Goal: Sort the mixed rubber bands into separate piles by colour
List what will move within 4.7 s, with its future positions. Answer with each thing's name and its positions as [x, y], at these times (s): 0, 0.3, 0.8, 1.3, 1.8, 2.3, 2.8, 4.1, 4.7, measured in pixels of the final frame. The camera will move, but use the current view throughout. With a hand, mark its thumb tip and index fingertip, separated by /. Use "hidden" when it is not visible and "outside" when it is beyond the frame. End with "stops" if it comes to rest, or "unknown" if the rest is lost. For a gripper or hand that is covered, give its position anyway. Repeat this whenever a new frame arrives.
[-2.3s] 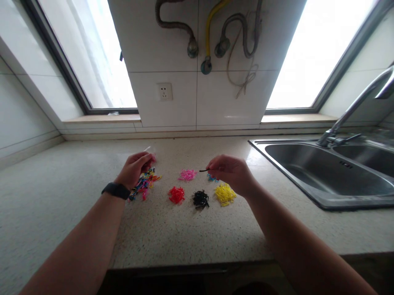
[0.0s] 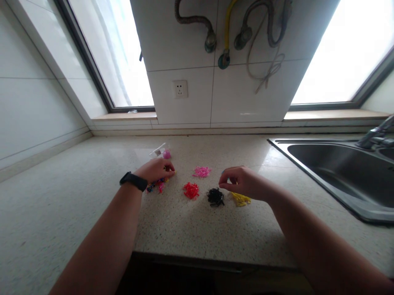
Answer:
red rubber band: hidden hidden hidden hidden [175, 165] [199, 165] [202, 168] [213, 178] [208, 176]
left hand: [174, 174]/[175, 174] [174, 173]/[174, 174] [171, 170]/[170, 171] [170, 170]/[169, 171] [177, 164]/[174, 165] [199, 162]/[195, 162] [200, 164]/[198, 165] [210, 173]/[211, 173] [200, 173]/[201, 171]
right hand: [221, 187]/[222, 187] [221, 186]/[221, 188] [222, 184]/[222, 187] [222, 183]/[223, 186] [222, 182]/[223, 184] [221, 175]/[222, 179] [224, 168]/[222, 169] [223, 172]/[222, 174] [225, 172]/[223, 173]

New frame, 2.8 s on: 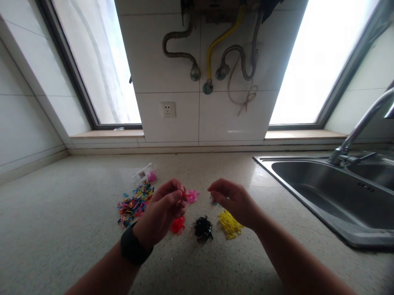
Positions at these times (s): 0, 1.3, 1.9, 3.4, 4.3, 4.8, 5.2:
red rubber band: [185, 197] [197, 210] [191, 208] hidden hidden hidden hidden
left hand: [183, 193]/[181, 193] [193, 204]/[195, 202] [182, 204]/[184, 202] [168, 218]/[166, 219] [159, 182]/[155, 190] [134, 174]/[135, 185] [129, 170]/[132, 180]
right hand: [210, 194]/[209, 194] [210, 197]/[209, 199] [211, 196]/[211, 197] [211, 199]/[211, 201] [211, 199]/[211, 200] [213, 195]/[212, 196] [184, 201]/[181, 199]

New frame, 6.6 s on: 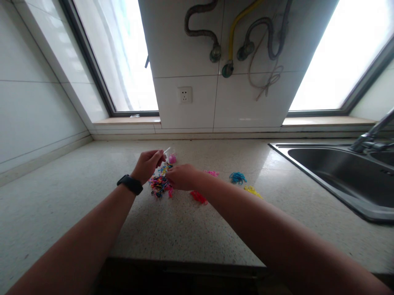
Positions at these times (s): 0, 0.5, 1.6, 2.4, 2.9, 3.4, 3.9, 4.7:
pink rubber band: hidden hidden [241, 159] [240, 163] [240, 164] [240, 165] [234, 169] hidden
left hand: [163, 151]/[164, 162] [167, 153]/[167, 165] [195, 171]/[194, 185] [197, 178]/[195, 191] stops
right hand: [171, 182]/[172, 182] [171, 181]/[168, 182] [242, 158]/[243, 158] [242, 163]/[242, 161] [244, 161]/[242, 160] [243, 165]/[244, 161] [237, 170]/[236, 167] [206, 168]/[204, 170]

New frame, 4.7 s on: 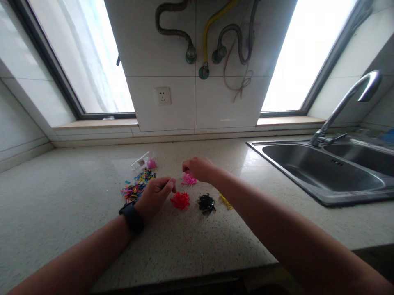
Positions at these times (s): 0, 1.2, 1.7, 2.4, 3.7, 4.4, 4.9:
left hand: [174, 180]/[174, 194] [175, 185]/[171, 198] [175, 186]/[172, 199] [175, 187]/[171, 200] [176, 187]/[171, 200] [177, 190]/[172, 203] [183, 201]/[175, 211]
right hand: [187, 171]/[185, 172] [225, 166]/[223, 168] [224, 167]/[222, 168] [216, 176]/[214, 172] [219, 178]/[213, 175] [226, 173]/[219, 173] [225, 168]/[220, 169]

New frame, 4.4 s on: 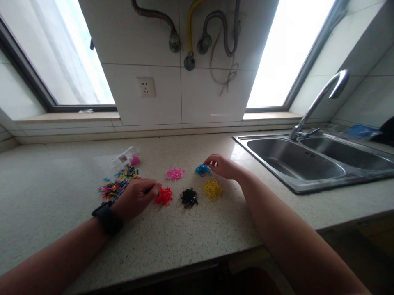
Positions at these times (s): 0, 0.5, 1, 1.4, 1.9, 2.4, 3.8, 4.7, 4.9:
left hand: [159, 186]/[153, 198] [165, 196]/[157, 206] [170, 205]/[161, 210] [169, 205]/[160, 210] [150, 180]/[143, 186] [135, 174]/[137, 173] [137, 175]/[138, 175] [136, 172]/[137, 173] [136, 170]/[136, 170]

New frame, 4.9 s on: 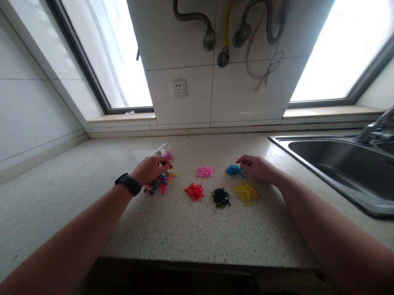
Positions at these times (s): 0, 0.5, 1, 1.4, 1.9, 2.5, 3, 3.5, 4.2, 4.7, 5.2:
red rubber band: hidden hidden hidden [190, 170] [209, 179] [212, 188] [211, 189] [204, 170] [212, 185] [192, 186] hidden
left hand: [170, 165]/[170, 166] [166, 161]/[165, 164] [170, 163]/[169, 166] [191, 166]/[189, 172] [209, 177]/[206, 184] [212, 182]/[210, 187] [212, 179]/[207, 185] [206, 169]/[203, 172] [210, 192]/[209, 185] [193, 190]/[197, 187] [182, 181]/[181, 186]

